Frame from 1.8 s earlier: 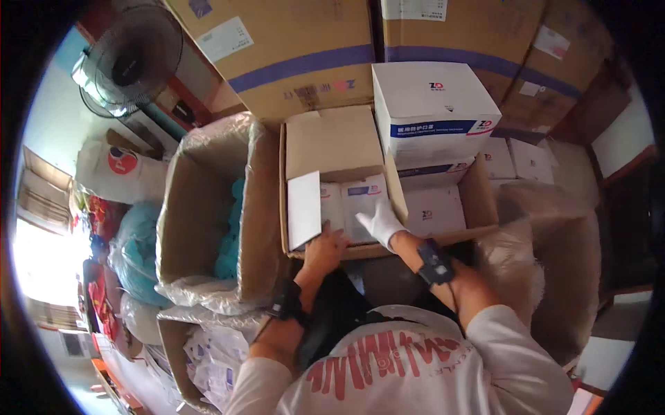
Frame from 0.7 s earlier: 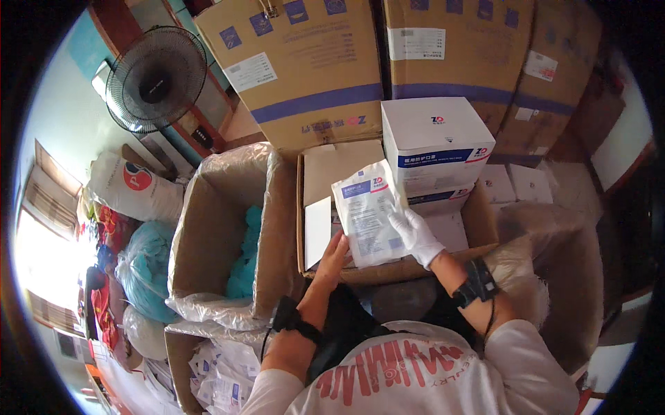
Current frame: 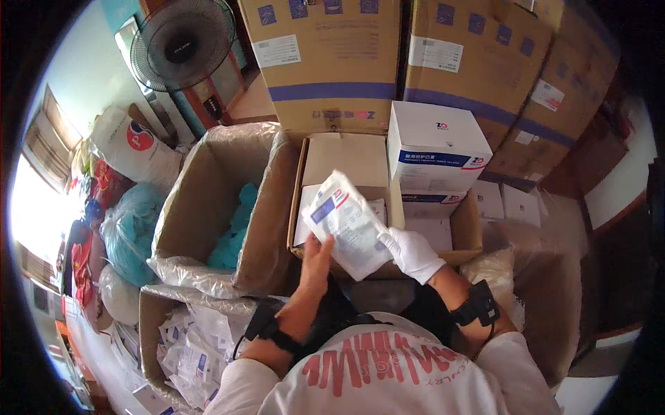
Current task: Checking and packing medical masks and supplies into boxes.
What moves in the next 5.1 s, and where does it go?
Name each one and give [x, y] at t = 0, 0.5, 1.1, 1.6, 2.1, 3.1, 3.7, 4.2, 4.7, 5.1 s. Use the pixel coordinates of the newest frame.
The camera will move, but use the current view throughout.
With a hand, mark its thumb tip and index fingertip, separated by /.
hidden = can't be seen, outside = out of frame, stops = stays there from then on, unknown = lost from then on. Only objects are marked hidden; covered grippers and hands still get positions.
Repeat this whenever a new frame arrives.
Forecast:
white printed mask pouch: [347, 226] [346, 281] [356, 307] [311, 271] [300, 273] [305, 284] [297, 287] [317, 278] [170, 323] [187, 334]
teal folded mask: hidden hidden hidden [324, 239] [332, 254] [332, 249] [328, 243] [344, 234] [396, 182] [362, 200]
left hand: [328, 233]/[321, 222] [368, 256]/[367, 252] [362, 261]/[373, 273] [304, 215]/[309, 222] [301, 230]/[303, 231] [304, 241]/[310, 246] [295, 241]/[308, 245] [307, 263]/[315, 270] [165, 349]/[161, 349] [248, 248]/[244, 231]
right hand: [384, 236]/[386, 240] [379, 259]/[383, 254] [371, 276]/[380, 272] [341, 346]/[355, 330] [332, 265]/[336, 249] [333, 245]/[343, 255] [339, 225]/[339, 240] [361, 217]/[353, 228] [432, 163]/[408, 163] [389, 192]/[388, 187]

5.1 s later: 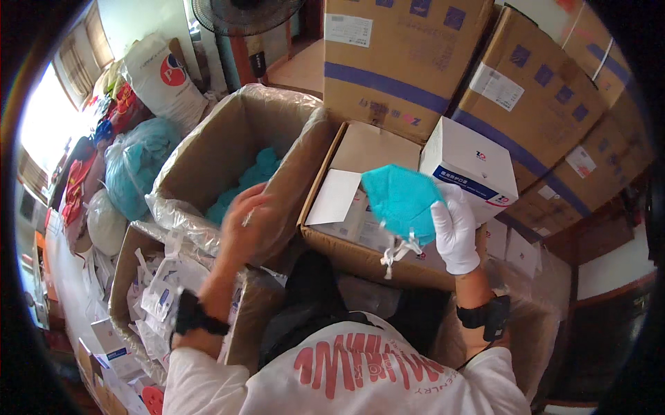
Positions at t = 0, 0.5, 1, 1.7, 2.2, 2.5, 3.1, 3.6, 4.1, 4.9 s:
teal folded mask: [403, 202] [421, 240] [411, 229] [406, 230] [385, 245] [388, 235] [360, 194] [326, 178] [322, 264] [282, 279]
left hand: [265, 214]/[268, 196] [407, 236]/[403, 218] [400, 229]/[402, 211] [430, 202]/[426, 193] [409, 196]/[407, 201] [400, 192]/[396, 193] [367, 146]/[359, 157] [330, 124]/[324, 140] [375, 257]/[363, 240] [316, 316]/[306, 308]
right hand: [432, 204]/[430, 199] [453, 225]/[452, 227] [441, 226]/[445, 218] [418, 219]/[419, 205] [405, 215]/[400, 212] [404, 205]/[402, 205] [403, 237]/[394, 236] [429, 232]/[415, 243] [412, 234]/[410, 235] [440, 346]/[429, 349]

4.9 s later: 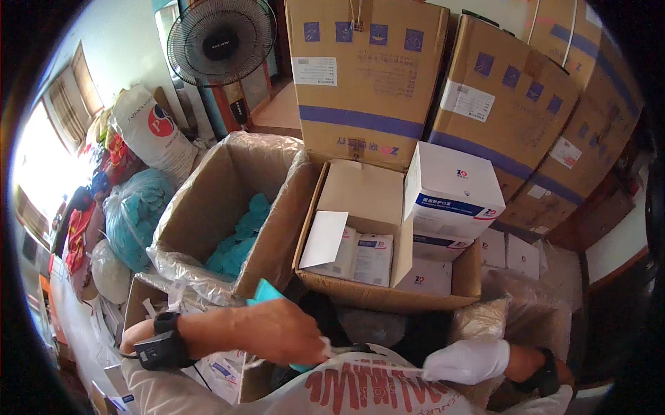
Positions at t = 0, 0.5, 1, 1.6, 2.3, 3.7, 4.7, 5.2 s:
teal folded mask: [279, 322] [318, 230] [349, 190] [283, 199] [320, 189] [309, 288] [305, 352] [288, 360]
left hand: [312, 353]/[303, 346] [319, 163]/[329, 184] [354, 121]/[364, 142] [293, 145]/[293, 152] [338, 125]/[328, 143] [343, 282]/[345, 274] [323, 368]/[307, 360] [298, 373]/[290, 365]
right hand: [438, 371]/[429, 374] [409, 258]/[408, 245] [375, 271]/[346, 291] [376, 285]/[366, 299] [350, 285]/[337, 298] [350, 287]/[348, 293] [396, 382]/[401, 381] [448, 399]/[442, 404]

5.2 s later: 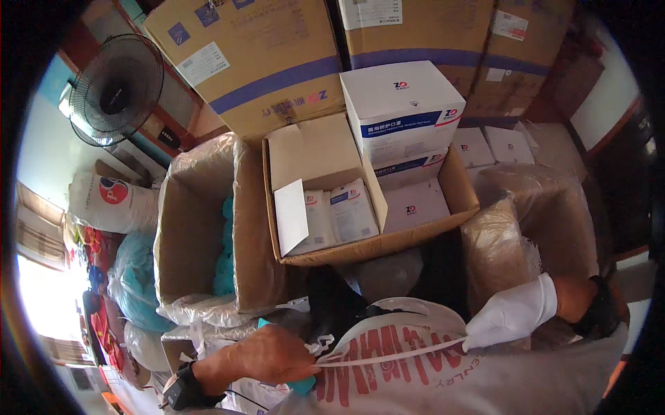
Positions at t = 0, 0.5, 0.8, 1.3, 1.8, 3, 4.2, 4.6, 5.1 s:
teal folded mask: [293, 368] [300, 304] [311, 274] [298, 249] [223, 231] [271, 226] [207, 290] hidden hidden
left hand: [312, 373]/[303, 368] [320, 274]/[318, 254] [323, 230]/[322, 231] [286, 199]/[291, 217] [185, 203]/[203, 215] [251, 197]/[263, 198] [178, 294]/[186, 298] [188, 262]/[192, 262] [313, 235]/[318, 235]
right hand: [476, 346]/[474, 349] [421, 270]/[410, 271] [404, 241]/[398, 250] [350, 258]/[340, 256] [303, 348]/[295, 339] [275, 292]/[267, 284] [566, 203]/[559, 211] [551, 209]/[545, 225] [462, 188]/[454, 184]

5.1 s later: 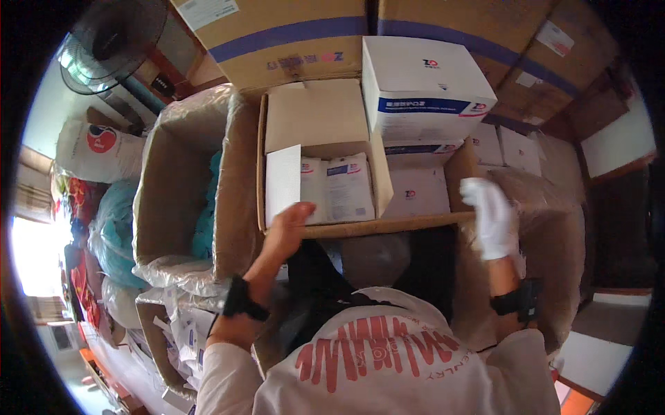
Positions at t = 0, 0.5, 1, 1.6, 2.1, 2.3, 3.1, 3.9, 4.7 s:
white printed mask pouch: [349, 188] [348, 186] [342, 185] [341, 175] [343, 258] [345, 272] [355, 307] [323, 271] [291, 275]
teal folded mask: hidden hidden hidden hidden hidden hidden hidden [324, 266] [297, 245]
left hand: [305, 208]/[310, 208] [301, 216]/[295, 197] [293, 214]/[291, 203] [294, 212]/[292, 203] [353, 224]/[349, 214] [353, 240]/[350, 236] [359, 278]/[363, 268] [319, 221]/[323, 226] [273, 197]/[282, 204]
right hand: [478, 191]/[470, 183] [343, 188]/[356, 178] [356, 186]/[357, 181] [356, 178]/[361, 168] [365, 234]/[367, 221] [367, 251]/[373, 242] [344, 274]/[358, 267] [338, 333]/[343, 325] [332, 329]/[336, 319]

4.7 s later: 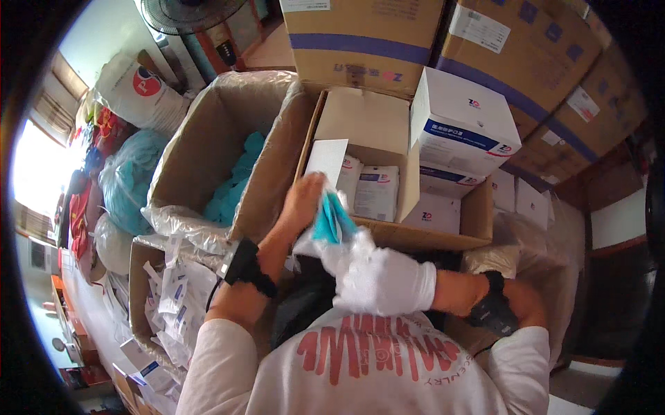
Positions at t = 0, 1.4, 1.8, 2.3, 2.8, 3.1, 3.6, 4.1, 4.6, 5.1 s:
white printed mask pouch: [327, 237] [179, 248] [176, 297] stops
teal folded mask: [332, 219] [461, 127] [413, 172] [402, 185] [409, 211] [405, 220] [404, 208] [388, 200] [367, 204] [286, 168]
left hand: [319, 175]/[322, 185] [155, 252]/[151, 245] [148, 280]/[132, 280] [379, 191]/[385, 163] [386, 209]/[384, 195] [375, 217]/[377, 204] [371, 202]/[375, 190] [359, 173]/[358, 156] [383, 147]/[375, 161] [282, 106]/[284, 126]
right hand: [346, 300]/[352, 292] [479, 136]/[462, 126] [443, 161]/[443, 153] [421, 178]/[425, 169] [435, 187]/[426, 183] [422, 213]/[407, 203] [437, 192]/[423, 180] [416, 200]/[407, 193] [396, 234]/[383, 223] [413, 237]/[406, 248]

